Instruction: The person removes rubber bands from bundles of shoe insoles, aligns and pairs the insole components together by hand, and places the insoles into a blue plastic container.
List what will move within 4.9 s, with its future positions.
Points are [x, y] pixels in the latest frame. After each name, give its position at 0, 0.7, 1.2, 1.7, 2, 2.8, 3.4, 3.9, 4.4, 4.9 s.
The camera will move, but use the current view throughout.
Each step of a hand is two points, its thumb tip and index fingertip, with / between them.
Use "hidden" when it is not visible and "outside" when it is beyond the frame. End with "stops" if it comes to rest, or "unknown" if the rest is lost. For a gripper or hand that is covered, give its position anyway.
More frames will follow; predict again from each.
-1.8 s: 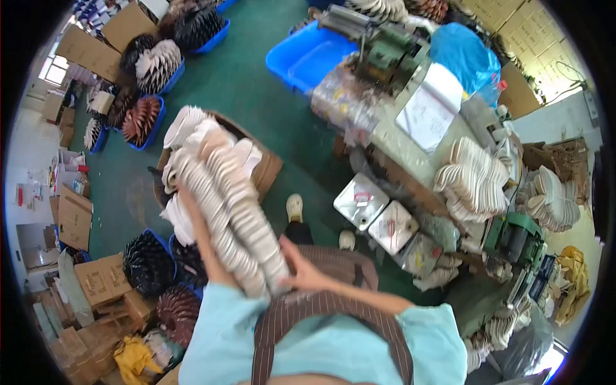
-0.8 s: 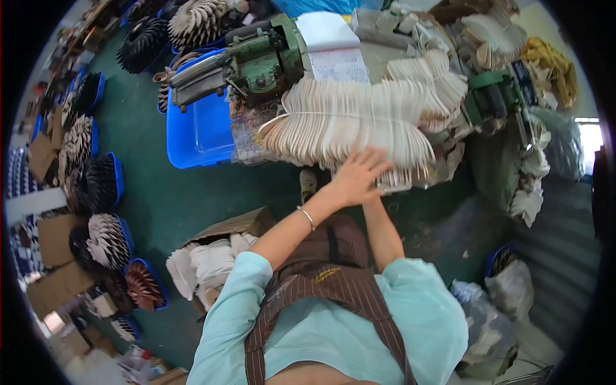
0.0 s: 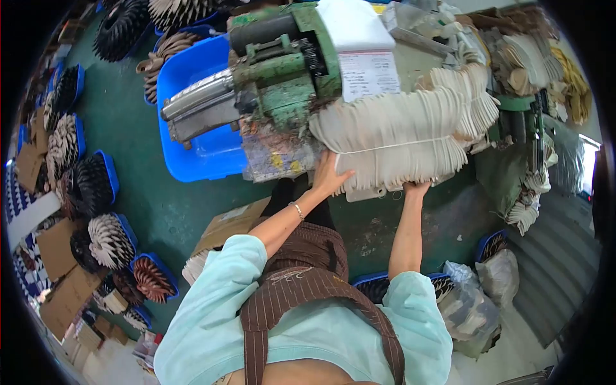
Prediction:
large tied bundle of insoles: [387, 142] [385, 145] [385, 145] [395, 149] [394, 146] [377, 137] [371, 142] [370, 144] [362, 158] [334, 145]
stack of beige insoles: hidden hidden hidden hidden hidden hidden [411, 94] [408, 92] [414, 93] [426, 113]
left hand: [351, 172]/[337, 144] [256, 175]/[255, 167] [203, 217]/[206, 212] [255, 173]/[260, 164] [350, 157]/[334, 134] [367, 173]/[356, 158] [395, 125]/[391, 100] [396, 124]/[391, 99] [394, 124]/[388, 99] [402, 140]/[408, 117]
right hand: [433, 172]/[421, 161] [274, 146]/[278, 133] [265, 129]/[273, 117] [410, 163]/[424, 161] [432, 153]/[468, 160] [399, 129]/[436, 99] [400, 123]/[432, 92] [399, 117]/[429, 87] [404, 115]/[439, 95] [410, 141]/[455, 108]

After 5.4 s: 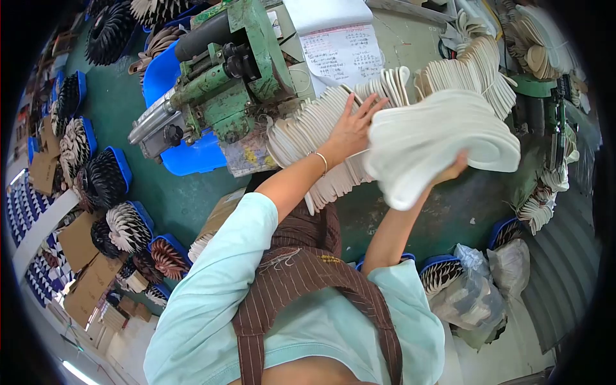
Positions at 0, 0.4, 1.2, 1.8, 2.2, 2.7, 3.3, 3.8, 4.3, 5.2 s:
large tied bundle of insoles: [322, 144] [301, 134] [310, 151] stops
stack of beige insoles: [438, 140] [393, 154] [227, 201] [115, 219] [111, 208] [128, 200] [115, 207] [122, 205] [124, 196] [127, 207]
beige insole: hidden hidden hidden hidden [129, 201] [131, 197] [185, 171] [137, 178] stops
small bunch of beige insoles: hidden hidden hidden hidden hidden hidden hidden hidden [125, 196] [170, 166]
left hand: [368, 136]/[387, 114] [372, 133]/[385, 110] [243, 273]/[185, 193] [129, 243]/[130, 202] [119, 234]/[125, 192] [125, 221]/[136, 188] [106, 215]/[117, 191] [126, 215]/[126, 189] [125, 212]/[127, 190] [111, 214]/[120, 194]
right hand: [433, 145]/[436, 127] [413, 182]/[417, 161] [252, 254]/[298, 261] [128, 250]/[115, 218] [114, 228]/[117, 211] [114, 216]/[120, 210] [169, 166]/[182, 172] [117, 221]/[121, 204] [131, 212]/[132, 194] [171, 174]/[176, 161]

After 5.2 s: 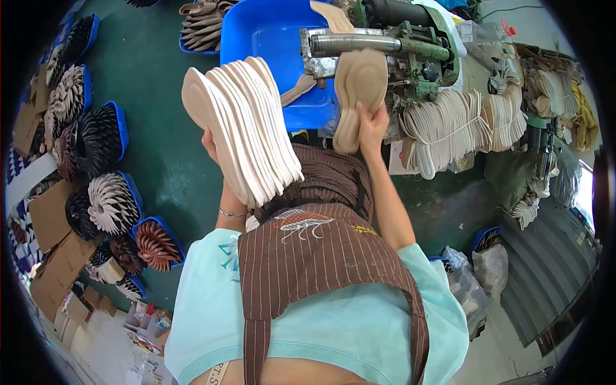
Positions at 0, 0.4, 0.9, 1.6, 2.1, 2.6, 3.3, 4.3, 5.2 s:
stack of beige insoles: [245, 127] [250, 132] [271, 130] [308, 117] [318, 121] [318, 131] [309, 124] [307, 119] [311, 116]
small bunch of beige insoles: [358, 94] [360, 86] [344, 60] hidden hidden hidden hidden hidden hidden
left hand: [203, 132]/[233, 106] [206, 136]/[239, 107] [231, 141]/[266, 113] [309, 170]/[300, 123] [309, 120]/[310, 107] [318, 132]/[319, 118] [306, 122]/[306, 110] [311, 115]/[306, 98] [314, 114]/[308, 98]
right hand: [362, 103]/[370, 92] [365, 92]/[369, 86] [344, 80]/[334, 85] [360, 108]/[344, 106] [366, 78]/[355, 84] [374, 98]/[367, 103] [351, 98]/[337, 105] [362, 86]/[350, 92] [368, 90]/[352, 94]

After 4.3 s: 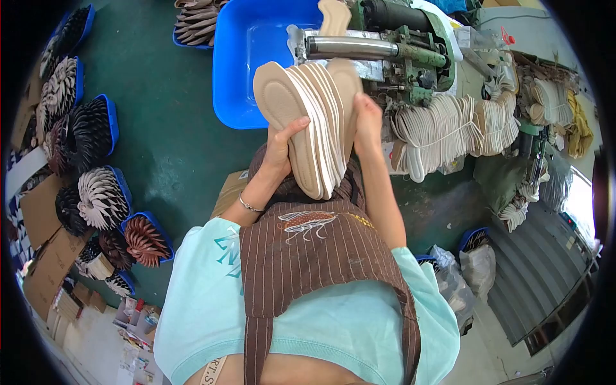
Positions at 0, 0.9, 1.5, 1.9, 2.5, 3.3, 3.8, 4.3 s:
stack of beige insoles: [300, 123] [304, 120] [306, 120] [308, 121] [309, 123] [305, 117] [307, 117] [312, 118]
right hand: [356, 91]/[344, 96] [362, 95]/[346, 98] [351, 90]/[340, 99] [350, 96]/[336, 103] [351, 108]/[336, 105] [353, 102]/[341, 105] [373, 95]/[360, 99] [361, 95]/[349, 98]

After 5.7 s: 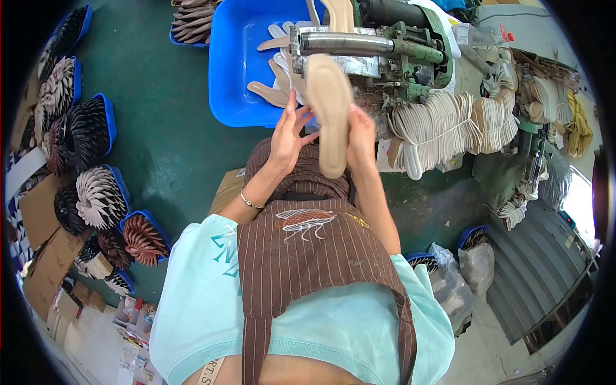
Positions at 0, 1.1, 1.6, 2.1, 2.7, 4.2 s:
left hand: [291, 106]/[302, 96] [313, 123]/[310, 113] [343, 133]/[341, 119] [438, 154]/[446, 134] [429, 149]/[438, 128] [472, 173]/[440, 106]
right hand: [350, 104]/[335, 105] [350, 95]/[343, 100] [392, 135]/[394, 132] [444, 130]/[469, 110] [439, 135]/[462, 106] [481, 162]/[527, 158]

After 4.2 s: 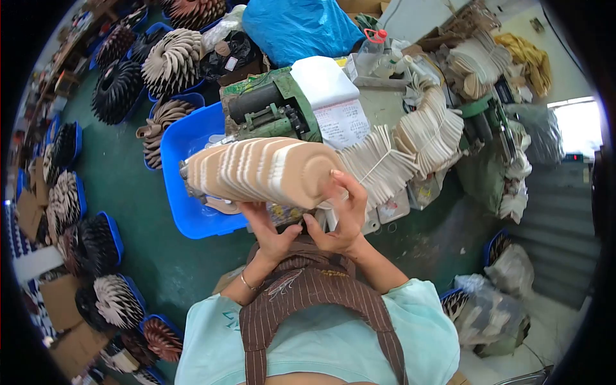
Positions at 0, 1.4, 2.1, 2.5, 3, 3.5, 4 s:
stack of beige insoles: [265, 171] [153, 227] [154, 231] [153, 228] [171, 271] [191, 288] [177, 279]
small bunch of beige insoles: hidden [220, 184] [232, 219] [221, 190] hidden hidden hidden
white-backed beige insole: hidden hidden hidden hidden [207, 171] [224, 165] [196, 169]
left hand: [308, 228]/[246, 186] [139, 232]/[154, 218] [139, 237]/[156, 223] [136, 235]/[153, 221] [160, 280]/[171, 270] [179, 299]/[190, 289] [165, 288]/[175, 278]
right hand: [304, 214]/[352, 172] [222, 199]/[227, 187] [228, 226]/[230, 219] [220, 196]/[223, 195] [220, 202]/[222, 198] [236, 161]/[240, 155] [205, 184]/[205, 174]

